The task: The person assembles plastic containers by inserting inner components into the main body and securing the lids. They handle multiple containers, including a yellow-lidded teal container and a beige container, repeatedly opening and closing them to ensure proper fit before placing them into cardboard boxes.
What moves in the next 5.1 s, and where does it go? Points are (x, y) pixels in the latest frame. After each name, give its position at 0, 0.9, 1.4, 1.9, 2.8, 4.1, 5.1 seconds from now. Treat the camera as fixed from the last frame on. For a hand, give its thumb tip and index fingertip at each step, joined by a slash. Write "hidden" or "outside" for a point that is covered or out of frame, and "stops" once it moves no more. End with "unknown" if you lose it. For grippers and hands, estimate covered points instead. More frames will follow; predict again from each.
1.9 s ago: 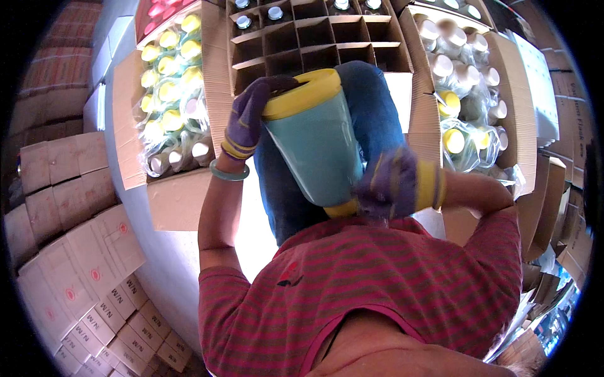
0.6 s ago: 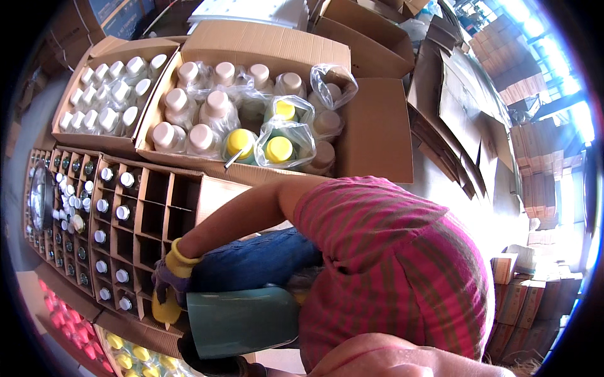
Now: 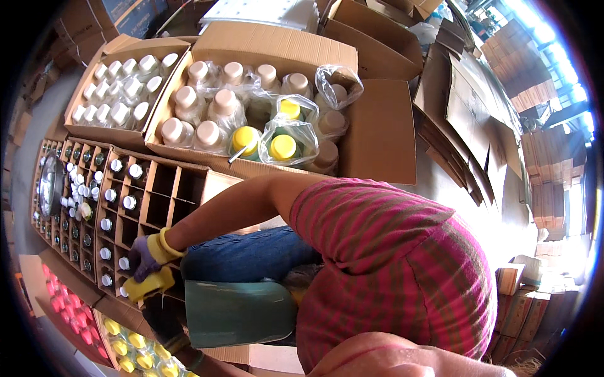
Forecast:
teal plastic flask body: (240, 313) (240, 313) (240, 313) (240, 313) (240, 313) (240, 313) (271, 310)
yellow flask base with black center plug: (149, 284) (133, 333) (142, 305) (128, 316) (118, 306) (161, 291) (161, 291)
silver glass flask liner: (130, 202) (130, 202) hidden hidden hidden (104, 266) (219, 341)
yellow flask cup lid: (298, 296) (298, 296) (298, 296) (298, 296) (298, 296) hidden (331, 305)
left hand: (162, 298)/(156, 287) (143, 344)/(127, 333) (150, 329)/(123, 329) (138, 345)/(112, 335) (131, 322)/(102, 325) (124, 281)/(127, 258) (268, 331)/(179, 336)
right hand: (143, 284)/(138, 275) (138, 351)/(89, 320) (100, 307)/(111, 325) (131, 332)/(97, 296) (114, 319)/(92, 295) (156, 254)/(116, 266) (239, 321)/(199, 309)

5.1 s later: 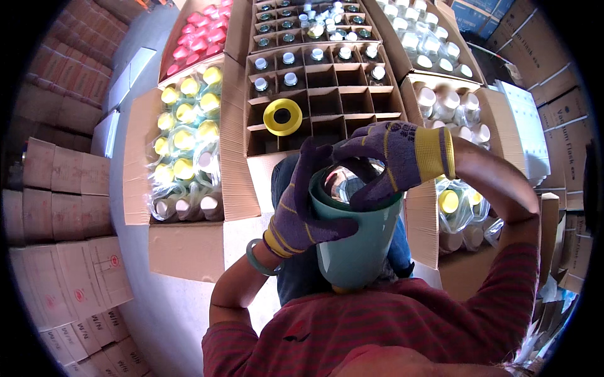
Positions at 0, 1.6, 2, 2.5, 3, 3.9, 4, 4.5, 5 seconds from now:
teal plastic flask body: (357, 231) (386, 260) (390, 264) (370, 224) (394, 196) (418, 196) (419, 196) (426, 183) (375, 213)
silver glass flask liner: (351, 183) (376, 246) (383, 249) (385, 183) (385, 191) (385, 200) (389, 199) (384, 195) (375, 189)
yellow flask cup lid: (345, 288) hidden hidden (332, 272) (308, 231) (349, 253) (345, 249) (337, 225) hidden
left hand: (352, 232)/(308, 138) (384, 291)/(363, 199) (389, 292)/(378, 202) (341, 282)/(312, 224) (304, 243)/(282, 210) (356, 270)/(346, 222) (354, 267)/(339, 215) (348, 267)/(307, 183) (344, 283)/(337, 255)
right hand: (362, 201)/(344, 157) (409, 255)/(374, 211) (400, 250)/(382, 217) (399, 241)/(376, 189) (449, 193)/(442, 176) (467, 197)/(449, 187) (465, 198)/(447, 188) (467, 192)/(446, 182) (401, 240)/(382, 200)

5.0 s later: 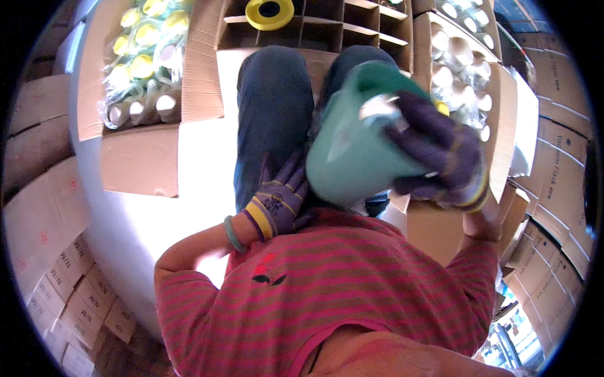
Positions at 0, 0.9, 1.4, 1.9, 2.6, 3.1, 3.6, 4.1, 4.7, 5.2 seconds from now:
teal plastic flask body: (363, 137) (328, 135) (328, 135) (321, 148) (317, 157) (322, 154) (326, 153) (319, 155) (317, 146) (320, 146)
yellow flask base with black center plug: (270, 11) outside (374, 9) (336, 68) (346, 75) (364, 49) (349, 70) (350, 69) (359, 70) (356, 76)
silver glass flask liner: (380, 109) (335, 95) (335, 95) hidden hidden (334, 109) hidden hidden hidden hidden
yellow flask cup lid: hidden hidden (331, 206) (317, 213) hidden hidden hidden hidden hidden hidden
left hand: (312, 209)/(309, 174) outside outside (273, 21)/(314, 24) (285, 30)/(315, 10) (305, 112)/(285, 49) (244, 55)/(301, 14) (267, 34)/(288, 20) (307, 31)/(330, 22) (219, 36)/(279, 29)
right hand: (399, 180)/(391, 127) (376, 2)/outside (412, 61)/(394, 4) (377, 94)/(351, 55) (366, 118)/(349, 65) (435, 96)/(402, 29) (392, 107)/(371, 67) (433, 88)/(373, 47) (404, 53)/(370, 44) (408, 52)/(369, 40)

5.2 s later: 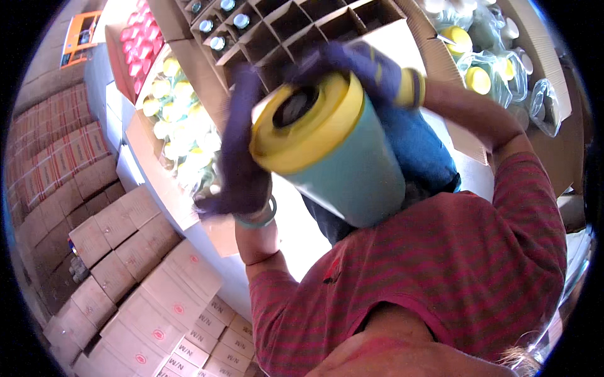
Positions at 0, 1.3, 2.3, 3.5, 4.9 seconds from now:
teal plastic flask body: (349, 165) (350, 165) (349, 166) (357, 179) (353, 183)
yellow flask base with black center plug: (305, 121) (312, 127) (317, 121) (318, 140) (328, 136)
left hand: (212, 148)/(246, 107) (209, 150)/(256, 106) (225, 125)/(263, 89) (278, 168)/(291, 162) (297, 160)/(319, 130)
right hand: (327, 54)/(299, 68) (332, 68)/(300, 94) (325, 63)/(297, 85) (362, 144)/(311, 114) (371, 156)/(296, 110)

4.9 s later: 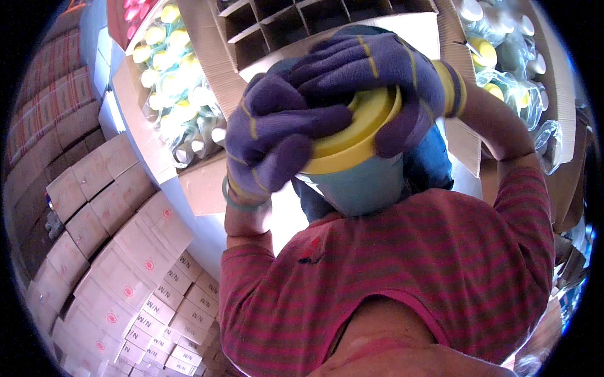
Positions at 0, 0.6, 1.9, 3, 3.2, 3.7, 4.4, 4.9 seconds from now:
teal plastic flask body: (359, 182) (343, 158) hidden (398, 195) (394, 203) hidden hidden hidden
yellow flask base with black center plug: (344, 127) (314, 104) (399, 189) (410, 161) (412, 165) (405, 170) (424, 164) (420, 170)
metal T-handle wrench: hidden (472, 48) (441, 337) (452, 271) (460, 251) (456, 228) (456, 271) (460, 250)
left hand: (307, 150)/(333, 116) (268, 127)/(273, 107) (373, 278)/(385, 257) (407, 242)/(410, 231) (401, 246)/(401, 237) (390, 251)/(388, 242) (413, 257)/(421, 245) (404, 263)/(413, 246)
right hand: (384, 157)/(313, 89) (460, 29)/(471, 21) (476, 224)/(440, 237) (448, 205)/(455, 161) (430, 179)/(439, 139) (423, 160)/(436, 123) (460, 219)/(469, 194) (449, 176)/(454, 151)

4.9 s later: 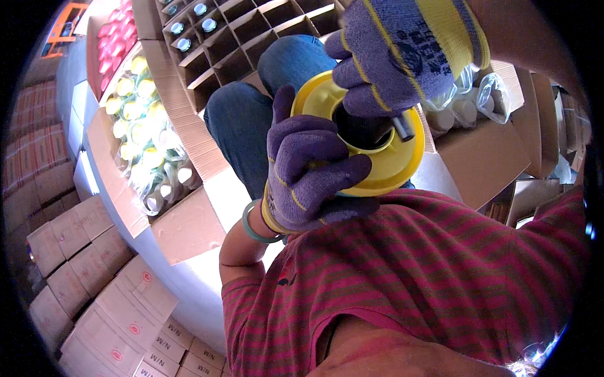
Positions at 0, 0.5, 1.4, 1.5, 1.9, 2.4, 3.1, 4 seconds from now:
teal plastic flask body: hidden hidden (319, 156) (319, 156) (305, 144) (298, 135) (295, 128) (271, 112)
yellow flask base with black center plug: (359, 132) (356, 121) (294, 92) (295, 90) (280, 83) (265, 80) (271, 78) (241, 63)
yellow flask cup lid: hidden hidden hidden hidden hidden (329, 180) (324, 179) (314, 179)
metal T-handle wrench: (394, 123) (362, 72) (383, 40) (385, 45) (391, 46) stops
clear plastic bag: hidden hidden (369, 149) (369, 149) (364, 151) outside (223, 41) (230, 82)
left hand: (370, 209)/(363, 168) (377, 177)/(367, 144) (310, 135)/(277, 104) (309, 132)/(277, 102) (286, 120)/(258, 95) (260, 109)/(243, 91) (219, 76)/(209, 67) (293, 209)/(247, 150)
right hand: (374, 108)/(368, 84) (349, 85)/(365, 92) (386, 40)/(385, 32) (390, 44)/(387, 37) (365, 154)/(356, 140) outside (307, 34)/(298, 34) (344, 139)/(331, 123)

